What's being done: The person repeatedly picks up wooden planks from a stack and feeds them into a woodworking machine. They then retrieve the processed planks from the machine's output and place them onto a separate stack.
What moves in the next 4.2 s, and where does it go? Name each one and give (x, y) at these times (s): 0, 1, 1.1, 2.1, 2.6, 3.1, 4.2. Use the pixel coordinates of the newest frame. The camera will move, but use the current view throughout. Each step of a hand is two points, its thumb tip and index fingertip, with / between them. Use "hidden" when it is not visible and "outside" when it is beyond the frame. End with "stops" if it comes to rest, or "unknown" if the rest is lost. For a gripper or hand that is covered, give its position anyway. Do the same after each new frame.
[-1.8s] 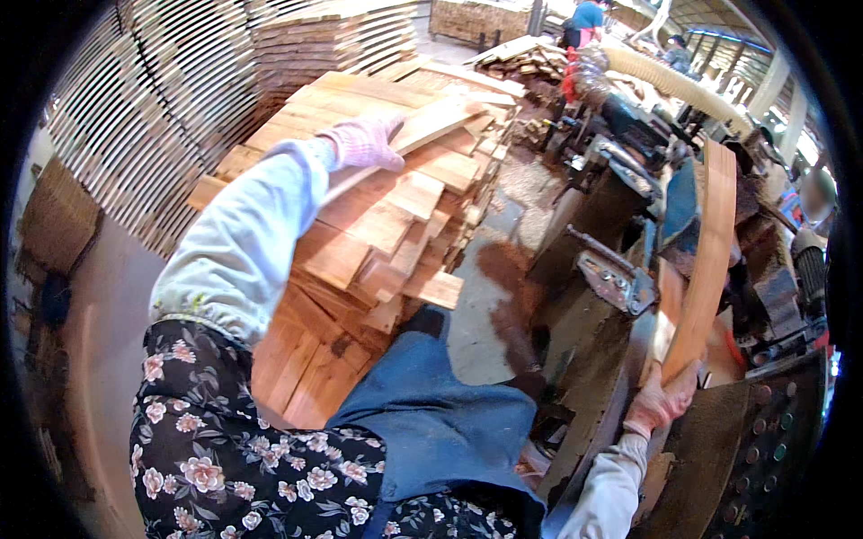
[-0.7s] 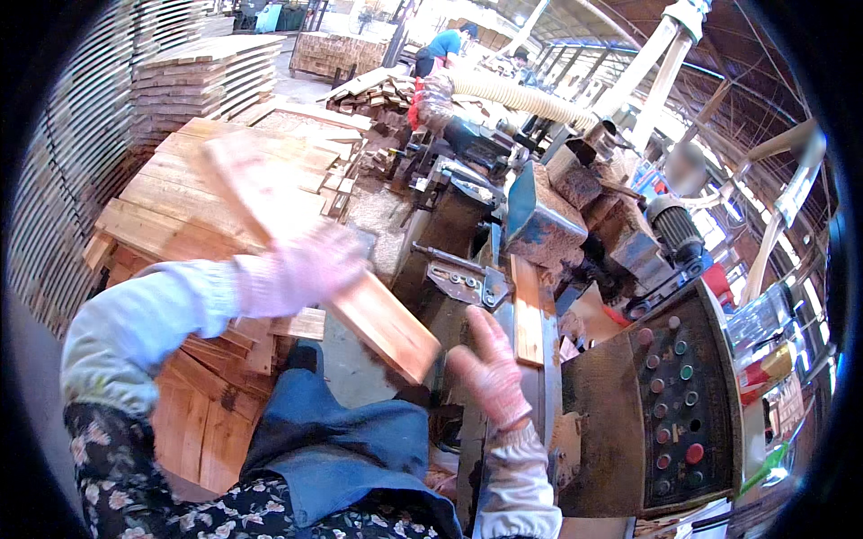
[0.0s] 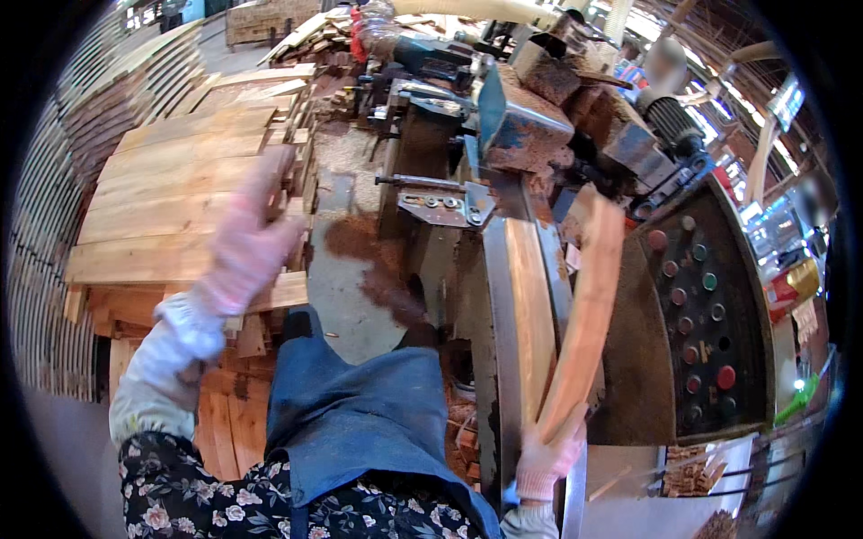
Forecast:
wooden plank: (588, 317) (525, 292) (523, 283) hidden hidden hidden hidden
wooden plank: (155, 260) (141, 250) (140, 250) (379, 172) (565, 323) (543, 177) (498, 201)
wooden plank: hidden hidden hidden (169, 187) (169, 187) (169, 190) (257, 142)
left hand: (308, 220)/(290, 152) (102, 253)/(103, 251) (101, 253)/(103, 251) (394, 207)/(362, 185) (316, 166)/(308, 162) (148, 182)/(148, 191) (253, 135)/(254, 140)
right hand: (529, 428)/(585, 405) (524, 390)/(540, 368) (525, 377)/(541, 356) (448, 338)/(474, 263) (531, 431)/(581, 407) (516, 283)/(567, 259) (412, 258)/(429, 202)

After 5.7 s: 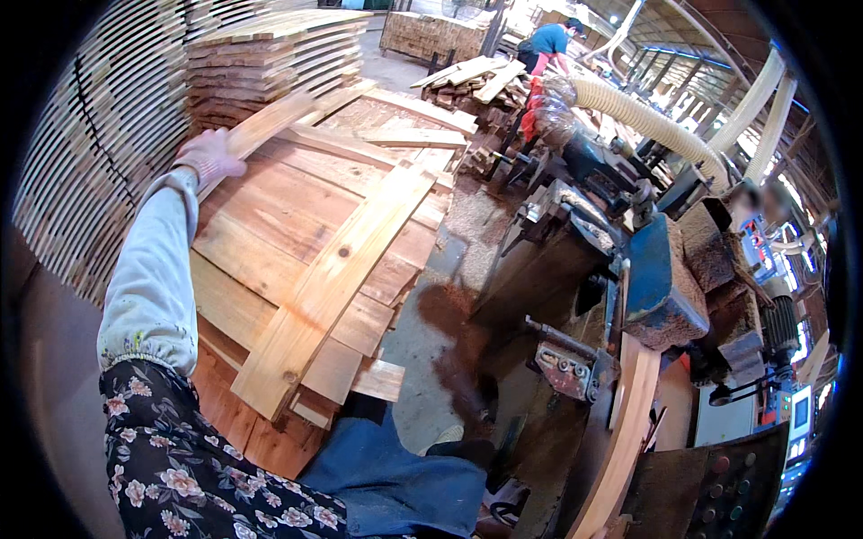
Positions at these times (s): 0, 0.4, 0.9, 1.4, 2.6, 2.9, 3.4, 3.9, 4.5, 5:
wooden plank: (626, 438) (609, 455) (636, 413) hidden hidden hidden hidden hidden hidden hidden
wooden plank: (243, 141) (230, 160) (388, 272) (591, 489) (588, 496) (623, 411) (641, 419) hidden hidden hidden
wooden plank: (337, 146) (337, 146) (337, 146) (337, 146) (335, 194) (348, 272) (569, 396) (588, 519) (671, 371) (595, 494)
wooden plank: (334, 286) (334, 286) (334, 286) (334, 286) (334, 286) (327, 289) (539, 370) (571, 513) (624, 393) (624, 393)
wooden plank: hidden hidden hidden (246, 302) (246, 302) (246, 302) (246, 302) (246, 302) (246, 300) (271, 266)
left hand: (240, 174)/(223, 142) (213, 201)/(198, 167) (399, 289)/(438, 249) (594, 327)/(624, 309) (359, 191)/(336, 167) (363, 273)/(345, 210) (582, 347)/(559, 314) (498, 421)/(501, 359) (218, 275)/(223, 273) (243, 242)/(246, 243)
right hand: outside/(601, 531) (571, 534)/(589, 525) (553, 437)/(592, 400) outside outside (589, 480)/(615, 465) (531, 497)/(556, 442) outside (604, 461)/(643, 448) outside

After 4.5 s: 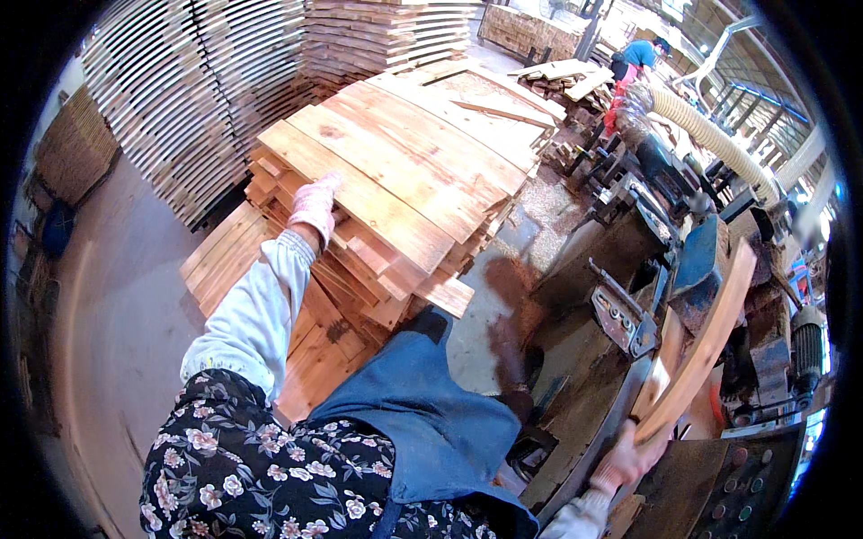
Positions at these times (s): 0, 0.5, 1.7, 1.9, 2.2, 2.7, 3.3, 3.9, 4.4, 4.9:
wooden plank: (705, 344) (621, 451) hidden hidden hidden hidden hidden hidden hidden hidden
wooden plank: (353, 195) (380, 177) (656, 460) (722, 386) (680, 361) (631, 429) (655, 351) hidden hidden hidden
wooden plank: (405, 155) (405, 155) (405, 155) (405, 155) (405, 151) (424, 140) (543, 215) (610, 482) (709, 376) (612, 454)
wooden plank: hidden hidden (444, 122) (444, 122) (444, 122) (444, 122) (444, 122) (444, 122) (438, 135) (343, 122)
left hand: (332, 172)/(333, 175) (358, 155)/(357, 159) (510, 214)/(506, 198) (392, 142)/(383, 144) (386, 132)/(381, 136) (410, 119)/(406, 123) (555, 221)/(550, 216) (558, 195)/(573, 176) (437, 142)/(446, 113) (343, 130)/(330, 97)
right hand: (631, 432)/(669, 425) (542, 533)/(579, 528) (560, 530)/(610, 537) (635, 451)/(675, 458) (607, 450)/(656, 442) (562, 513)/(594, 497) (563, 370)/(609, 325) outside (632, 445)/(671, 450) (533, 535)/(577, 530)

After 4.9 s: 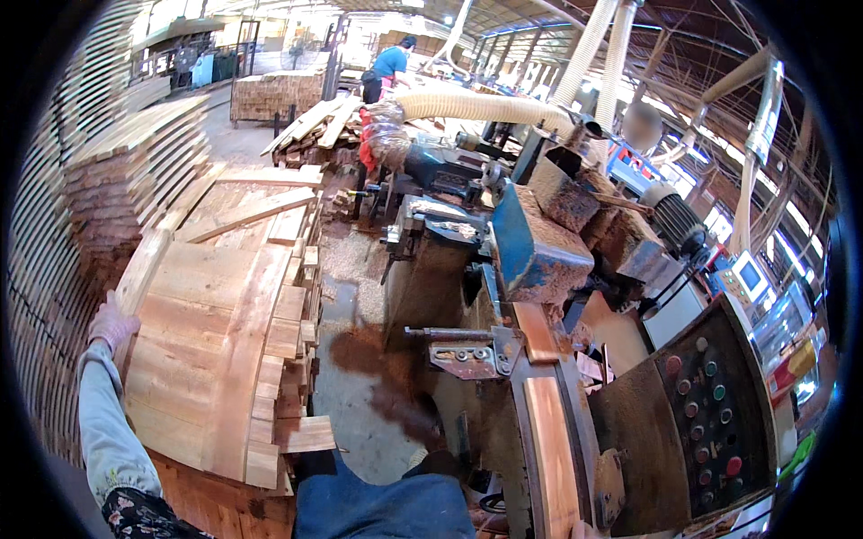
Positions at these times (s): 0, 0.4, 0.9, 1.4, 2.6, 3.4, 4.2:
wooden plank: (553, 451) (548, 367) (553, 368) hidden hidden hidden hidden
wooden plank: (132, 303) (163, 324) (512, 393) (621, 404) (551, 379) hidden hidden
wooden plank: hidden hidden (151, 428) (151, 428) (170, 436) (551, 435) (555, 331)
left hand: (132, 326)/(107, 292) (163, 301)/(173, 307) (530, 409)/(521, 386) (279, 340)/(241, 292) (136, 413)/(140, 410) (548, 472)/(529, 450) (147, 370)/(147, 364)
right hand: outside/(580, 514) (545, 441)/(562, 416) (519, 521)/(550, 471) (569, 511)/(609, 490) (554, 429)/(563, 403) outside/(591, 514) (558, 431)/(593, 406)

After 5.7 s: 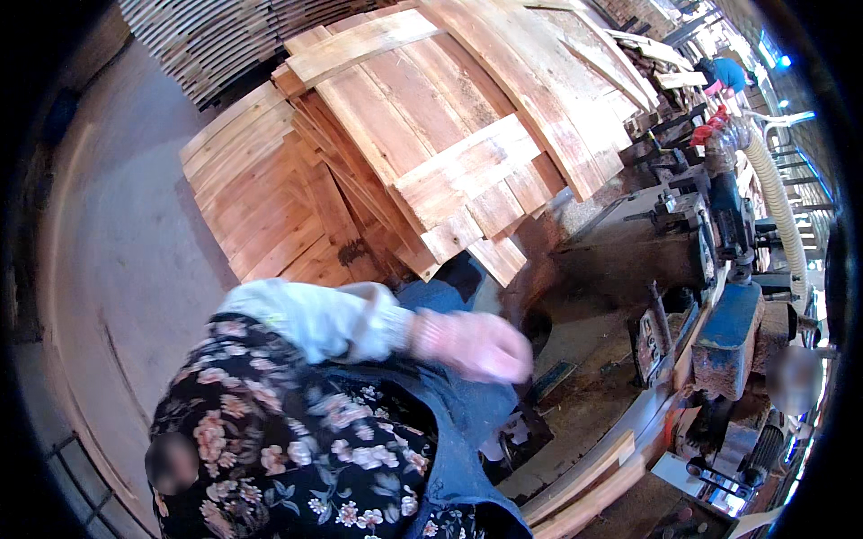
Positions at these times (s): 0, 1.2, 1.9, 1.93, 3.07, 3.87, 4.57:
wooden plank: (593, 496) (618, 447) (693, 400) (693, 400) hidden hidden hidden
wooden plank: hidden (495, 99) (517, 95) (523, 101) (701, 438) (610, 461) (688, 404)
wooden plank: hidden hidden hidden hidden (515, 69) (541, 68) (692, 343)
left hand: (513, 377)/(510, 378) (219, 170)/(232, 167) (518, 76)/(492, 76) (526, 85)/(506, 83) (499, 69)/(497, 57) (527, 56)/(532, 48) (682, 361)/(682, 338)
right hand: (532, 524)/(568, 530) (559, 491)/(579, 491) (603, 392)/(629, 382) (600, 391)/(627, 379) (607, 467)/(631, 488) (519, 519)/(548, 519) (577, 437)/(634, 435)

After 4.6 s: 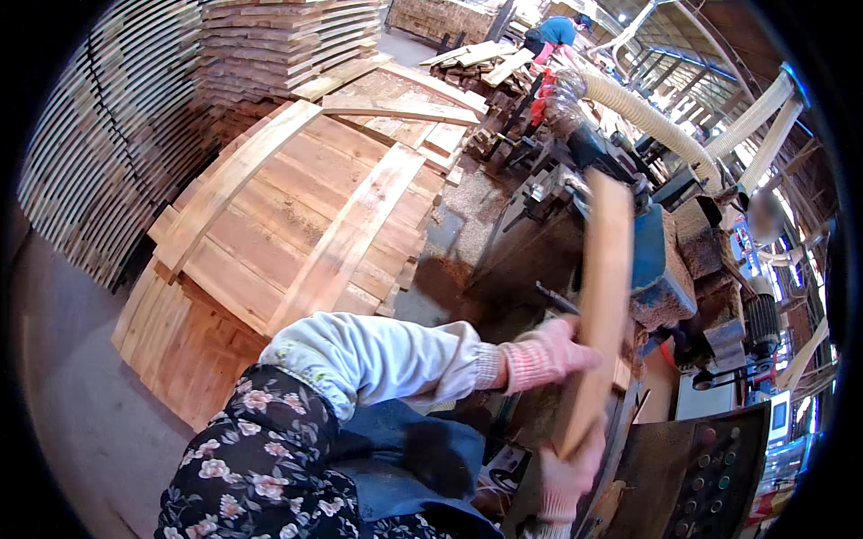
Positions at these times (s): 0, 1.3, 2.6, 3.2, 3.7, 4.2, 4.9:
wooden plank: (600, 317) (581, 457) hidden hidden hidden hidden hidden
wooden plank: (348, 236) (359, 222) (642, 449) (600, 430) (602, 427) (616, 403) hidden
wooden plank: hidden (211, 261) (211, 261) (248, 259) (308, 274) (575, 377) (671, 386)
left hand: (590, 344)/(584, 321) (370, 244)/(349, 189) (246, 251)/(204, 249) (226, 241)/(229, 247) (285, 251)/(288, 246) (577, 429)/(569, 413) (273, 231)/(270, 227)
right hand: (541, 450)/(596, 419) (531, 536)/(563, 525) (560, 520)/(607, 516) (551, 517)/(582, 504) (578, 470)/(598, 454) (535, 496)/(587, 462) (601, 451)/(637, 450)

